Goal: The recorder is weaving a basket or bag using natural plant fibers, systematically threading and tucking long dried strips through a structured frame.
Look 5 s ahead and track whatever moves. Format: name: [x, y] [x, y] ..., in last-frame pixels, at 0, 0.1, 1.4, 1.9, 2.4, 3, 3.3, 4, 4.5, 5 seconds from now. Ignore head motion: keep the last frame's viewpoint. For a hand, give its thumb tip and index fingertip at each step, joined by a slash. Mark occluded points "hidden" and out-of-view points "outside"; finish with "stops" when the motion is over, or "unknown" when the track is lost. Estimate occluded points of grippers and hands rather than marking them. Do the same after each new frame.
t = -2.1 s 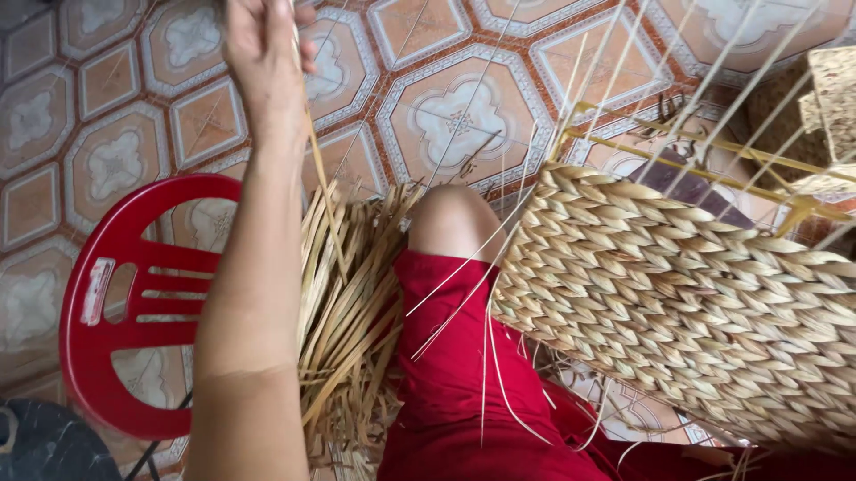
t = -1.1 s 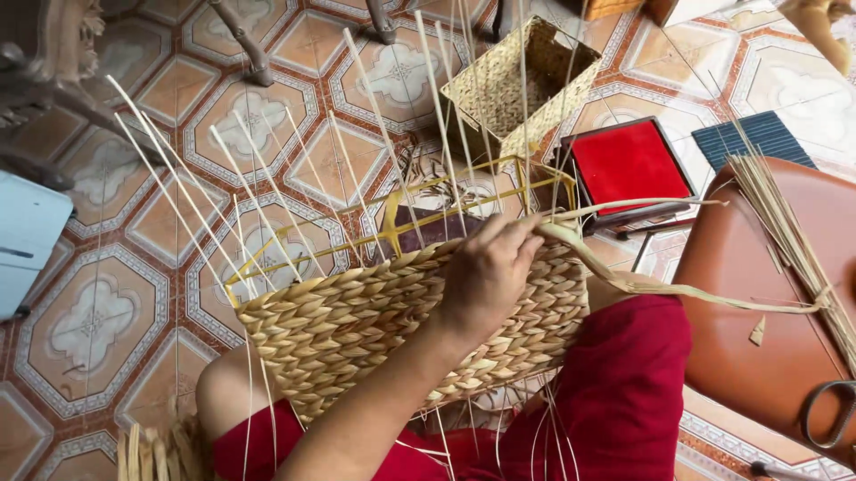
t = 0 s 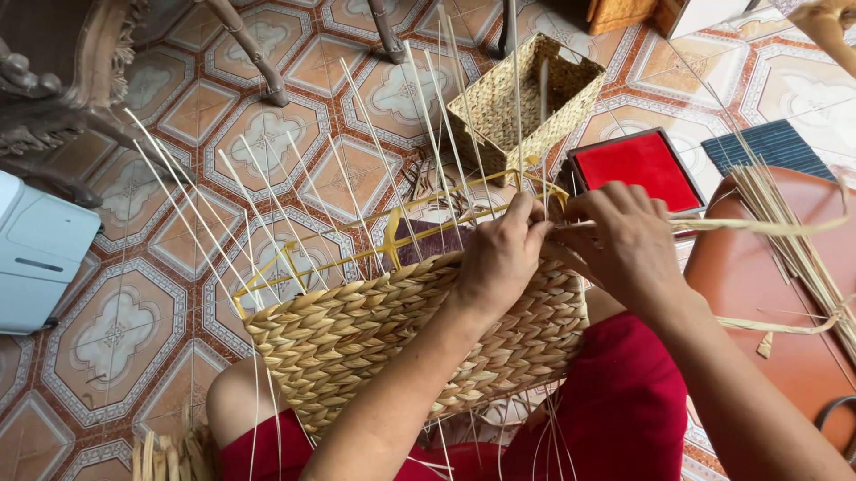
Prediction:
long dried fiber strip: [722, 227] [731, 235] [722, 265] [728, 283] [747, 293] [722, 327] stops
thin pale reed stick: hidden hidden hidden hidden hidden hidden hidden [789, 238] [842, 227] outside
left hand: [550, 223]/[539, 216] [546, 214]/[538, 202] [552, 229]/[543, 224] [549, 213]/[550, 213] [544, 216]/[541, 213] [484, 393]/[490, 365] unknown
right hand: [559, 241]/[576, 221] [579, 253]/[595, 237] [593, 196]/[582, 181] [595, 179]/[587, 183] [635, 165]/[623, 173] [705, 178]/[704, 174] [699, 190]/[694, 181] [801, 215]/[804, 216] [837, 215]/[840, 225] outside

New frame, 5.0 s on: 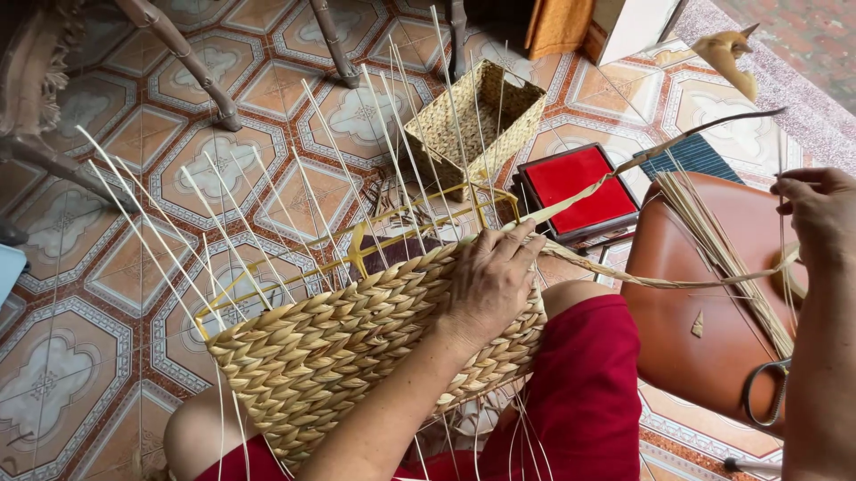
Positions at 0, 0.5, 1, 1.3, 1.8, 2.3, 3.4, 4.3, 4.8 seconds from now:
thin pale reed stick: [781, 207] [759, 198] [680, 161] [553, 203] [182, 321] [342, 351] [392, 390] [378, 411] [384, 400]
dark metal scissors: [769, 387] [769, 387] [769, 387] [769, 387] [769, 387] [769, 387] [769, 387] [818, 367] hidden
left hand: [530, 277]/[538, 238] [584, 226]/[578, 189] [583, 112]/[604, 108] [266, 142]/[298, 114] [33, 380]/[62, 342] [196, 404]/[225, 371] [367, 339]/[381, 318] [350, 353]/[370, 343] [355, 336]/[375, 330]
right hand: [784, 185]/[784, 182] [776, 224]/[769, 227] [718, 263]/[718, 251] [731, 268]/[736, 266] [763, 269]/[764, 262] [512, 320]/[485, 287] [444, 393]/[432, 393] [835, 375]/outside unknown

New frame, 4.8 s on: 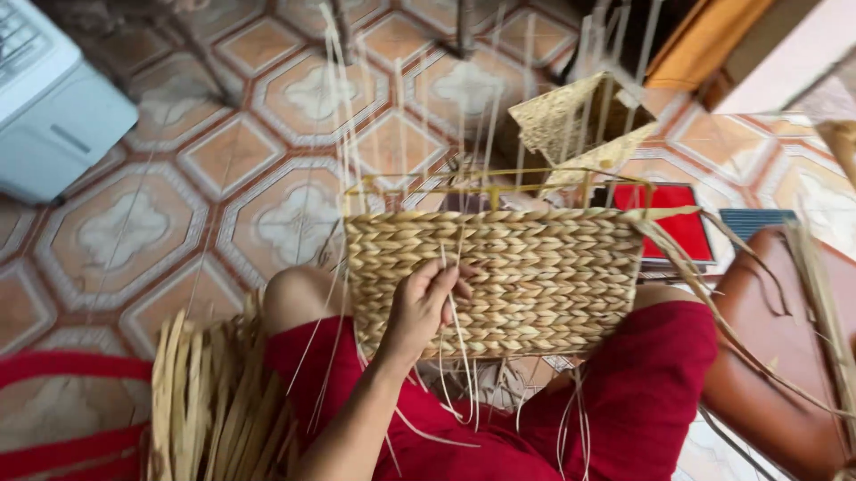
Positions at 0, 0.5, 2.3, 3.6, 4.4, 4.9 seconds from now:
thin pale reed stick: [460, 334] [424, 317] [447, 255] [474, 318] [541, 286] [636, 240]
left hand: [452, 270]/[468, 272] [419, 237]/[436, 245] [412, 236]/[437, 241] [418, 254]/[441, 251] [425, 241]/[445, 237] [590, 246]/[596, 239]

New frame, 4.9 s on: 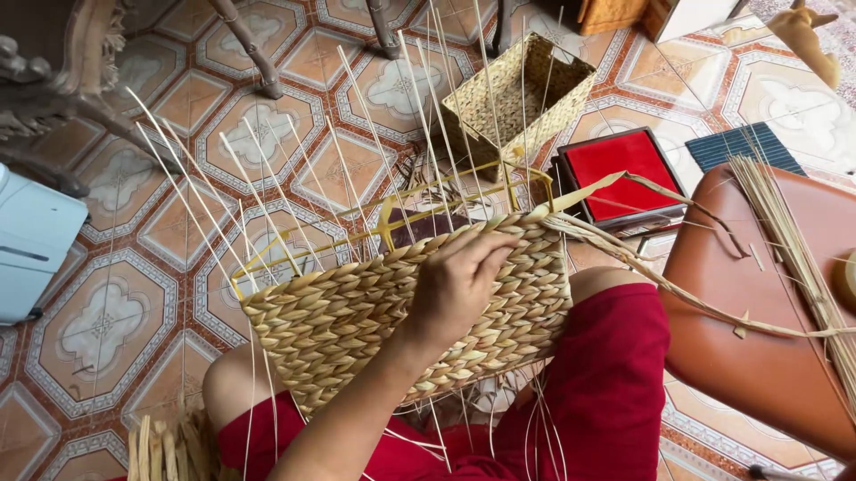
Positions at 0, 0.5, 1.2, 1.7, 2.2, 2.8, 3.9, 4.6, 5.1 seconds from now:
long dried fiber strip: [682, 294] [682, 294] [700, 306] [615, 252] [557, 223] [684, 214] [519, 210] [519, 233] [502, 297]
thin pale reed stick: [548, 232] [593, 217] [656, 214] [668, 222] [661, 222] [651, 224] hidden hidden hidden
left hand: [504, 250]/[510, 240] [538, 217]/[541, 203] [552, 188]/[577, 156] [546, 183]/[568, 147] [556, 180]/[541, 188] [537, 199]/[542, 185] [540, 210]/[527, 211] [521, 263]/[515, 239] [478, 358]/[477, 371]

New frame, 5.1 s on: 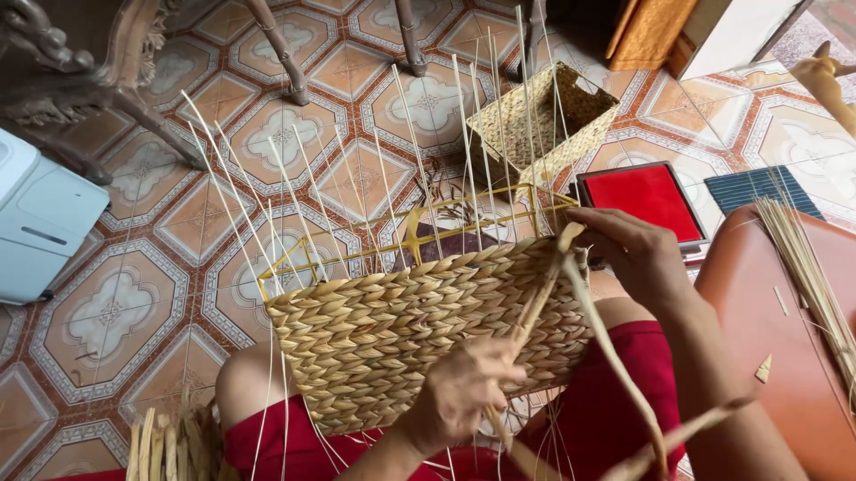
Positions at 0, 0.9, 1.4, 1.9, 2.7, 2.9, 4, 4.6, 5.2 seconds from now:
long dried fiber strip: [528, 318] [608, 371] [596, 363] [438, 324] [399, 227] [403, 237] [381, 333] [495, 249] [510, 239]
thin pale reed stick: hidden [656, 353] [628, 155] [600, 130] [596, 106] [593, 107] [595, 106] [587, 106] [583, 108]
left hand: [503, 378]/[502, 391] [593, 272]/[589, 257] [511, 258]/[492, 248] [508, 259]/[519, 260] [496, 373]/[476, 363] [503, 279]/[512, 262] [513, 282]/[510, 228] [468, 220]/[496, 216] [535, 241]/[538, 203]
right hand: [583, 240]/[574, 208] [581, 218]/[570, 206] [578, 211]/[579, 205] [570, 241]/[561, 214] [557, 226]/[557, 212] [561, 225]/[556, 212] [561, 208]/[557, 207] [535, 235]/[536, 222] [533, 230]/[526, 223]

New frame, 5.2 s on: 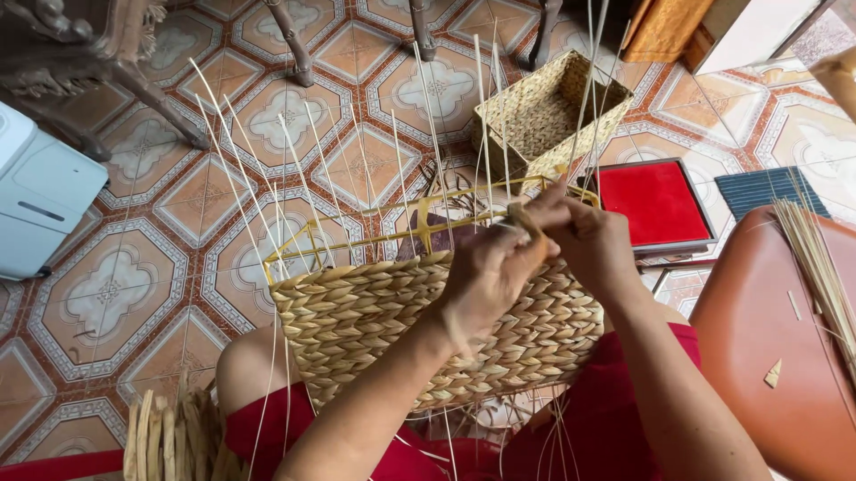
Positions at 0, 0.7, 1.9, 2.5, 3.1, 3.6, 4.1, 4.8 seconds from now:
long dried fiber strip: [522, 234] [444, 261] [521, 280] [353, 289] [406, 317] [431, 285] [445, 316] [478, 318]
left hand: [549, 237]/[555, 198] [499, 258]/[503, 225] [529, 231]/[532, 216] [479, 240]/[454, 182] [480, 276]/[491, 226] [407, 241]/[433, 279] [501, 220]/[509, 193] [458, 247]/[440, 239]
right hand: [544, 225]/[537, 218] [548, 212]/[552, 204] [540, 215]/[537, 212] [521, 230]/[520, 221] [534, 217]/[537, 210] [504, 246]/[501, 229] [524, 225]/[522, 216] [514, 223]/[517, 219]

